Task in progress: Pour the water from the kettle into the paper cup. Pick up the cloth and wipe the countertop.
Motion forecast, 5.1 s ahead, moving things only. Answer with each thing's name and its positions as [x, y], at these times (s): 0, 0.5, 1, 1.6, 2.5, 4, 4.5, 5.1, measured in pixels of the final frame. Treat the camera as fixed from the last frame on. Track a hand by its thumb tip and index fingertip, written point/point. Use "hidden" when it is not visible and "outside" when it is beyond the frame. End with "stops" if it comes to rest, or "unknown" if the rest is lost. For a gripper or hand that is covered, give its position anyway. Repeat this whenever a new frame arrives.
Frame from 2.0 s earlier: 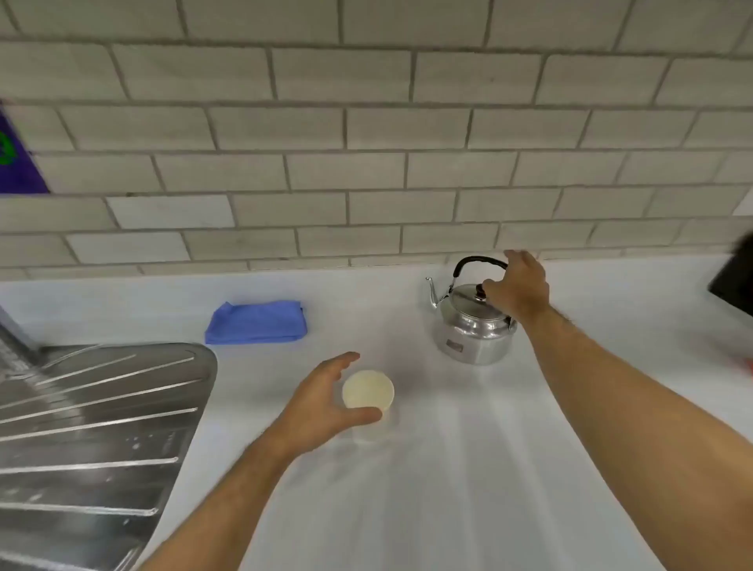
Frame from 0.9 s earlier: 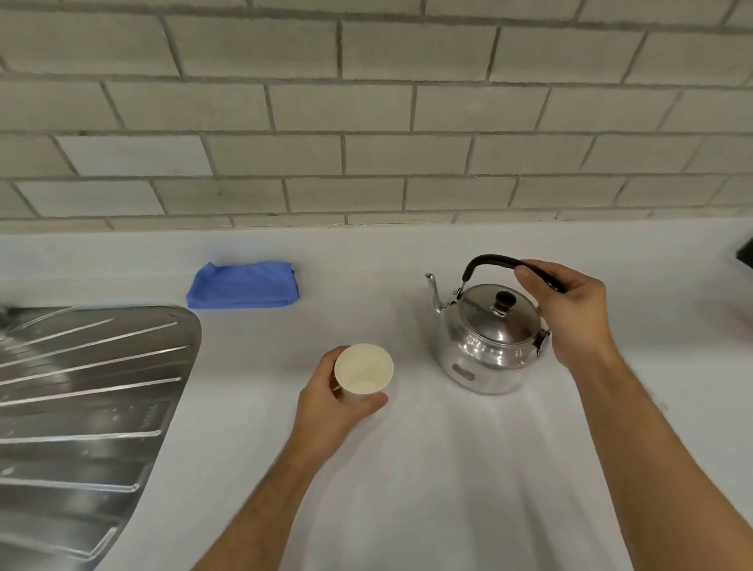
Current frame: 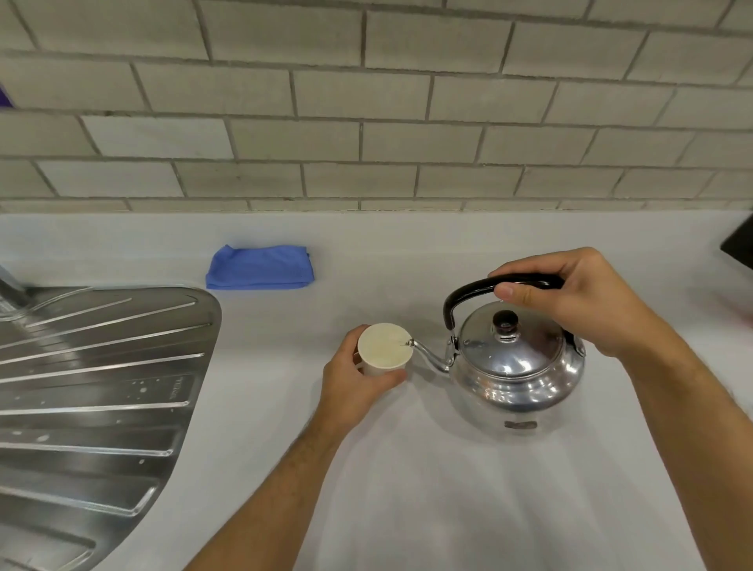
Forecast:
steel kettle with black handle: [515, 365] [516, 362] [519, 358] [523, 354] [512, 361] [480, 278] stops
left hand: [407, 376]/[379, 332] [407, 376]/[378, 330] [406, 376]/[378, 329] [406, 377]/[380, 330] [407, 377]/[379, 331] [398, 387]/[369, 326] [276, 299]/[282, 292] [221, 285]/[216, 284]
right hand: [505, 289]/[492, 272] [492, 286]/[483, 271] [489, 281]/[480, 265] [490, 277]/[478, 260] [509, 281]/[497, 269] [506, 222]/[518, 212] [399, 209]/[385, 203] [310, 268]/[321, 266]

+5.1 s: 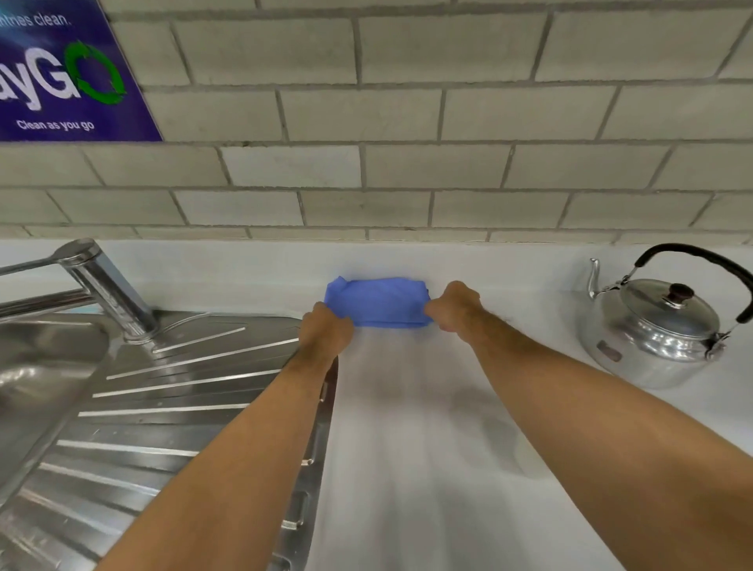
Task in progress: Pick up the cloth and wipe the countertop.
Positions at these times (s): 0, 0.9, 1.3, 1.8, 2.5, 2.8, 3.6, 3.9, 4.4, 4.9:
blue cloth: [379, 301] [379, 297] [465, 501] outside [427, 398] [442, 545] [419, 405] outside outside outside
left hand: [338, 322]/[330, 319] [343, 311]/[336, 273] [396, 538]/[416, 469] outside/[451, 552] outside/[303, 570] outside outside/[298, 567] outside/[301, 570] outside outside
right hand: [431, 307]/[444, 306] [437, 286]/[430, 263] [525, 501]/[502, 486] outside [389, 403]/[386, 368] [391, 566]/[364, 517] [383, 411]/[368, 383] outside outside outside

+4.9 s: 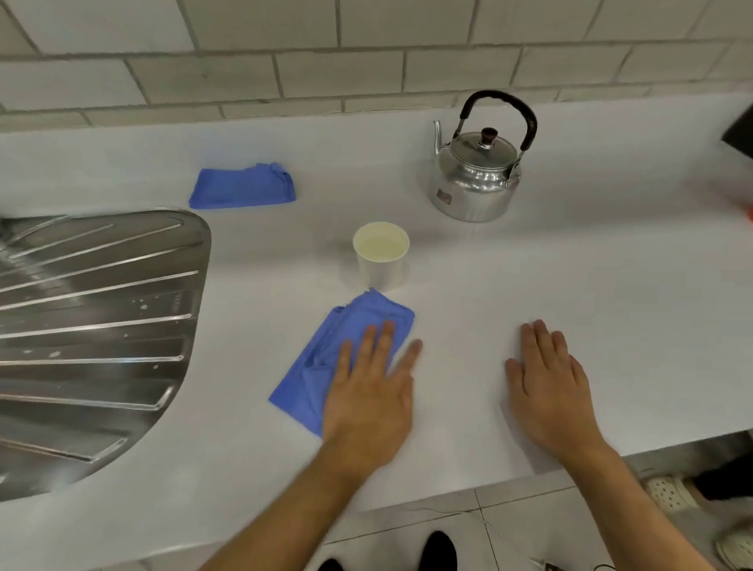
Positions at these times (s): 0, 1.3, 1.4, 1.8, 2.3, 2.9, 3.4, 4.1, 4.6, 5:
blue cloth: [344, 359] [440, 318] [461, 304] [468, 349] [525, 317] [545, 315] [539, 288] [555, 291] [465, 293] [435, 257]
left hand: [406, 372]/[410, 329] [461, 319]/[450, 282] [483, 307]/[474, 271] [480, 359]/[469, 323] [549, 326]/[548, 292] [569, 323]/[569, 292] [430, 341]/[436, 315] [392, 327]/[384, 296] [411, 274]/[363, 228] [406, 267]/[375, 232]
right hand: [515, 363]/[530, 330] [559, 365]/[574, 329] [556, 367]/[572, 332] [570, 365]/[589, 335] [570, 365]/[599, 332] [590, 357]/[598, 323] [496, 291]/[536, 272] [527, 289]/[571, 276] [468, 293]/[462, 273] [431, 256]/[435, 231]

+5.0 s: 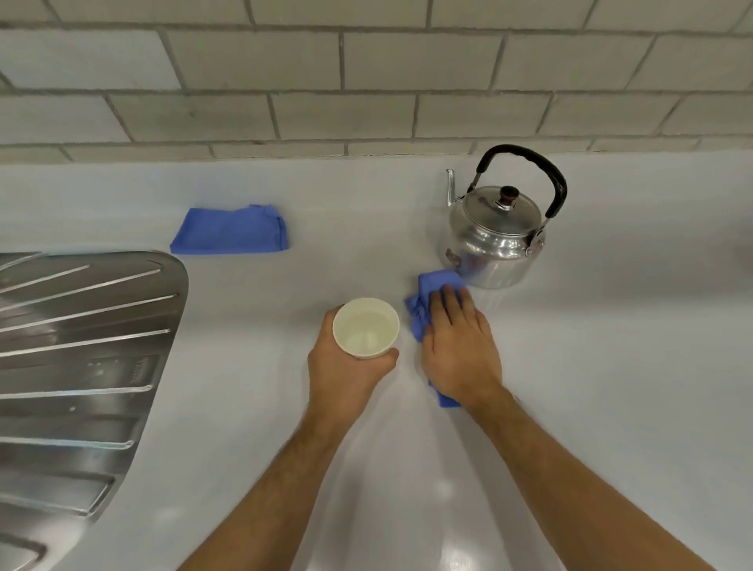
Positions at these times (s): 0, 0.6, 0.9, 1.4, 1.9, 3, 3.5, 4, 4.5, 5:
white paper cup: [366, 330] [330, 340] [314, 343] [290, 349] [248, 377] [223, 405] [256, 387] [358, 345] [366, 343] [365, 346]
blue cloth: [438, 330] [373, 266] [383, 319] [359, 246] [325, 292] [384, 316] [350, 399] [518, 336] [485, 376] [345, 481]
left hand: [399, 353]/[364, 312] [366, 365]/[329, 320] [348, 368]/[316, 323] [332, 374]/[289, 326] [294, 401]/[246, 352] [272, 430]/[220, 380] [296, 415]/[251, 366] [389, 375]/[358, 324] [380, 388]/[352, 326] [298, 426]/[302, 404]
right hand: [433, 329]/[440, 297] [364, 265]/[353, 244] [382, 322]/[354, 296] [349, 245]/[342, 225] [322, 285]/[314, 258] [373, 314]/[370, 286] [334, 409]/[310, 377] [506, 332]/[517, 304] [461, 373]/[476, 336] [310, 495]/[321, 434]

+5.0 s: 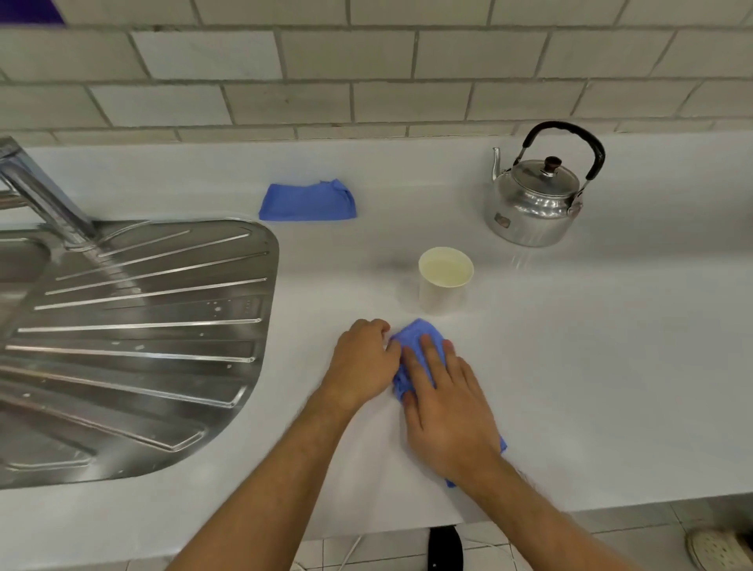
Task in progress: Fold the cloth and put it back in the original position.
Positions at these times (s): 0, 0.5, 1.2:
blue cloth: [433, 383] [419, 406] [309, 191]
left hand: [394, 339]/[390, 328] [393, 361]/[385, 362] [259, 202]/[259, 184]
right hand: [408, 390]/[409, 350] [439, 426]/[469, 417] [378, 177]/[351, 174]

